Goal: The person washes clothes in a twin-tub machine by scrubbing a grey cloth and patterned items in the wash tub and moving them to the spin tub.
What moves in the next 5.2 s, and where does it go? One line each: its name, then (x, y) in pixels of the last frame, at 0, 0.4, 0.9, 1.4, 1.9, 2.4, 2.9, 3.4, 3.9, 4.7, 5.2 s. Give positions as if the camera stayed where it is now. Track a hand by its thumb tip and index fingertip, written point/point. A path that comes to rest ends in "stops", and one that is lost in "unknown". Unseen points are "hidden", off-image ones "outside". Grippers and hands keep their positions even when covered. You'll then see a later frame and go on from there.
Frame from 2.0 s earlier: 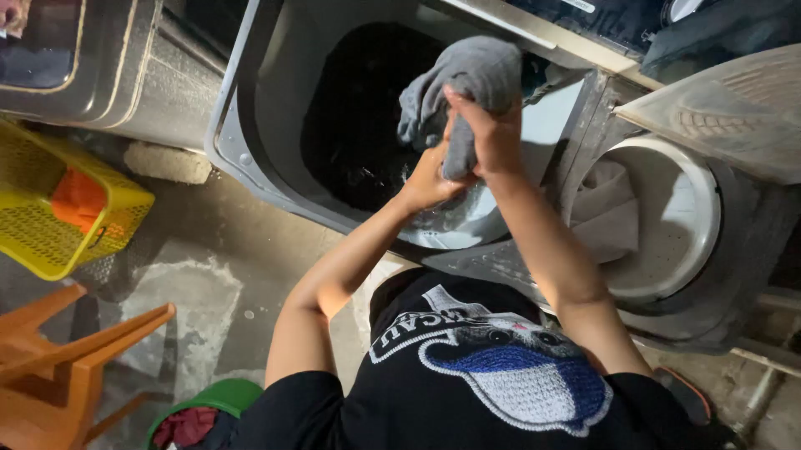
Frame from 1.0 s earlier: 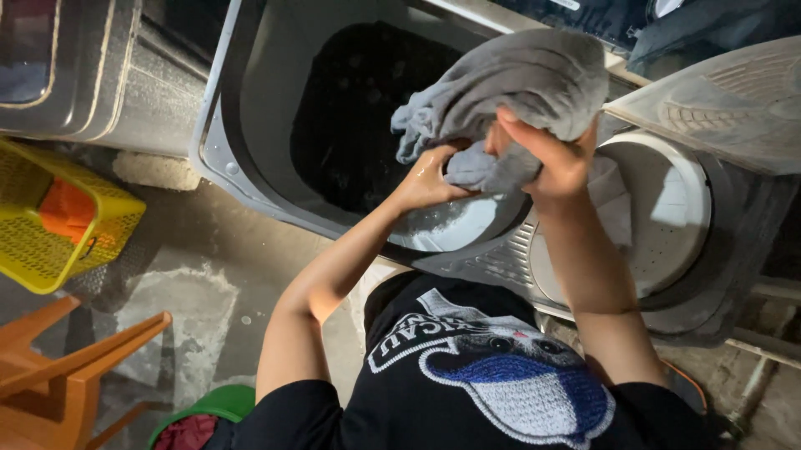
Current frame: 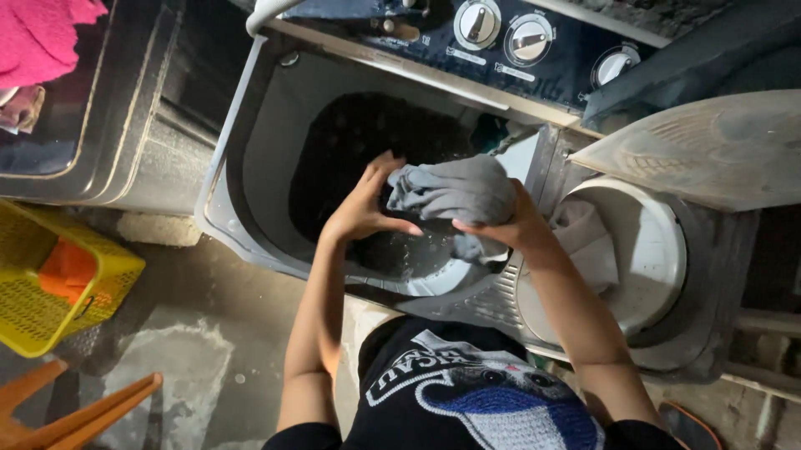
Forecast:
grey cloth: (457, 194) (447, 214) (407, 195) (411, 157) (427, 195) (434, 229) (408, 219) (406, 202) (375, 197) (409, 186) (458, 156)
left hand: (416, 234)/(403, 160) (439, 220)/(430, 178) (411, 218)/(394, 165) (396, 191)/(389, 147) (397, 251)/(418, 139) (446, 272)/(453, 221) (445, 228)/(430, 200) (430, 209)/(418, 192) (414, 199)/(401, 191) (428, 229)/(428, 204) (436, 266)/(440, 205)
right hand: (459, 230)/(468, 187) (467, 259)/(467, 208) (399, 234)/(409, 160) (413, 187)/(435, 113) (430, 238)/(434, 156) (436, 286)/(399, 197) (392, 213)/(395, 196) (392, 216)/(398, 165) (384, 229)/(422, 163) (408, 244)/(408, 211) (423, 219)/(431, 181)

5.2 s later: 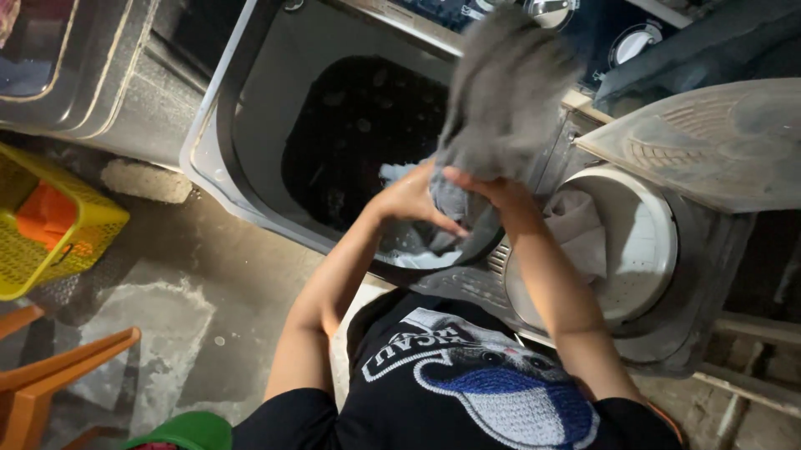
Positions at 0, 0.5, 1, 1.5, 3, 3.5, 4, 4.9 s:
grey cloth: (494, 115) (391, 107) (360, 106) (391, 117) (427, 110) (426, 108) (450, 124) (417, 94)
left hand: (454, 230)/(466, 167) (456, 184)/(450, 156) (449, 154)/(441, 123) (422, 165)/(430, 165) (451, 180)/(448, 175) (448, 181)/(445, 169) (421, 164)/(462, 143) (423, 137)/(445, 100)
right hand: (452, 177)/(462, 139) (405, 139)/(419, 112) (433, 207)/(474, 104) (415, 200)/(428, 156) (424, 157)/(455, 117) (419, 155)/(453, 109) (462, 181)/(490, 123) (554, 220)/(590, 189)

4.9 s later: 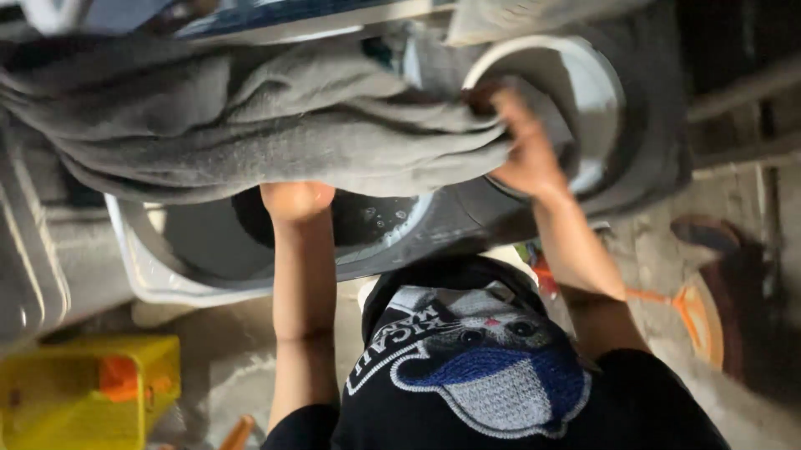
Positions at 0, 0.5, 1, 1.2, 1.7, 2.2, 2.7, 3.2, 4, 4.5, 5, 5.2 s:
grey cloth: (263, 122) (615, 90) (723, 118) (695, 104) (551, 144) (524, 152) (527, 157) (516, 142) (489, 136) (479, 139) stops
left hand: (292, 157)/(291, 111) (516, 99)/(506, 96) (550, 130)/(550, 77) (513, 79)/(518, 39) (498, 127)/(507, 79) (496, 157)/(495, 127) (506, 150)/(513, 118) (472, 154)/(464, 122) (460, 160)/(453, 136) (448, 162)/(441, 141) (283, 192)/(278, 190) (345, 200)/(330, 191)
right hand: (468, 150)/(480, 104) (762, 122)/(800, 104) outside outside (577, 209)/(567, 178) (548, 155)/(548, 141) (512, 137)/(511, 103) (498, 131)/(496, 82) (485, 158)/(478, 149) (469, 125)/(475, 126) (350, 167)/(348, 164) (332, 158)/(331, 153)

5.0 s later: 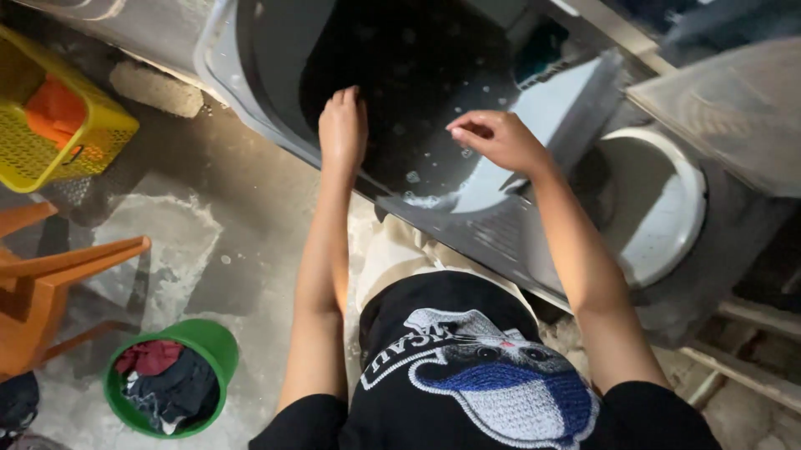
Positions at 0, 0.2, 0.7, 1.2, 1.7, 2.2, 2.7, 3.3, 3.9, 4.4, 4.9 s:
dark patterned cloth with yellow and maroon patches: hidden hidden hidden hidden (414, 117) (549, 92) (489, 84) (452, 101) (576, 81) (517, 82) (448, 119)
left hand: (369, 101)/(366, 96) (406, 152)/(399, 133) (396, 156)/(394, 148) (397, 159)/(382, 149) (389, 145)/(386, 137) (437, 133)/(465, 82) (441, 76)/(436, 74) (407, 91)/(389, 60) outside (500, 150)/(491, 91) (446, 90)/(425, 109)
right hand: (457, 133)/(453, 127) (430, 106)/(431, 101) (375, 117)/(360, 97) (376, 119)/(368, 115) (431, 91)/(429, 87) (673, 39)/(682, 20) (544, 106)/(536, 91) (539, 85)/(533, 75) (796, 81)/(795, 56) (590, 54)/(567, 48) (491, 135)/(480, 112)

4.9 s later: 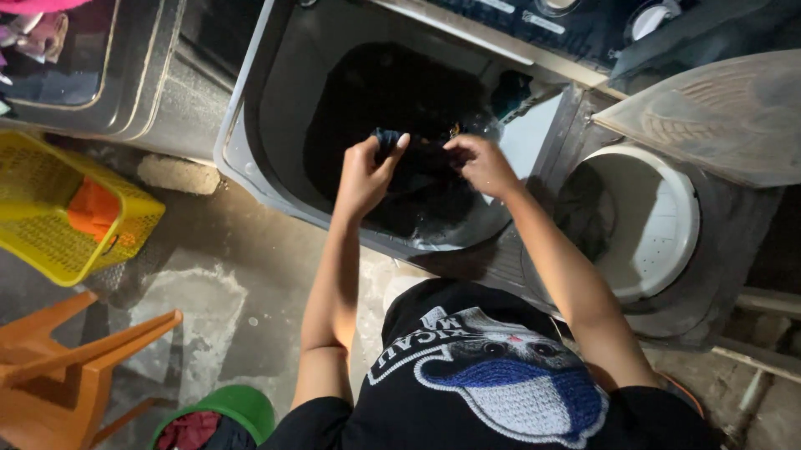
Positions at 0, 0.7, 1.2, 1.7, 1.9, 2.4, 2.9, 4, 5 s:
dark patterned cloth with yellow and maroon patches: (419, 160) (470, 126) (449, 145) (423, 161) (446, 146) (441, 152) (472, 133) (398, 134) (432, 125)
left hand: (405, 140)/(392, 159) (411, 138)/(389, 102) (416, 61)/(417, 62) (379, 138)/(362, 138) (376, 153)/(363, 151) (374, 168)/(361, 159) (445, 190)/(436, 124) (326, 106)/(328, 141) (360, 134)/(368, 96)
right hand: (462, 165)/(447, 148) (510, 132)/(501, 81) (432, 188)/(435, 166) (434, 149)/(436, 147) (408, 170)/(394, 150) (444, 172)/(443, 169) (520, 125)/(508, 114) (471, 129)/(466, 118) (537, 103)/(538, 79)

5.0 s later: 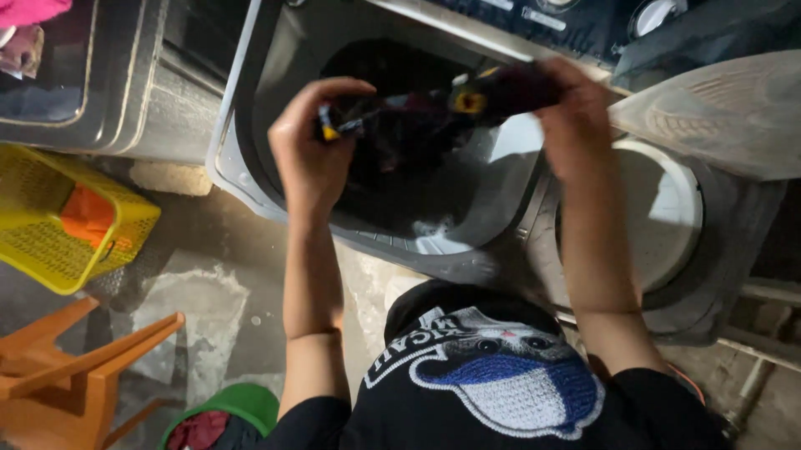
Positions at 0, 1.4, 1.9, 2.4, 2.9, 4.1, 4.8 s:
dark patterned cloth with yellow and maroon patches: (425, 119) (451, 144) (435, 155) (387, 154) (402, 157) (428, 103) (387, 117)
left hand: (350, 130)/(356, 91) (443, 203)/(411, 114) (455, 184)/(456, 183) (403, 138)/(414, 171) (390, 127)/(390, 151) (454, 167)/(448, 161) (425, 111)/(435, 119)
right hand: (537, 91)/(537, 65) (446, 155)/(487, 80) (432, 115)/(432, 143) (422, 220)/(426, 151) (405, 188)/(409, 185) (422, 116)/(424, 103) (400, 178)/(417, 127)

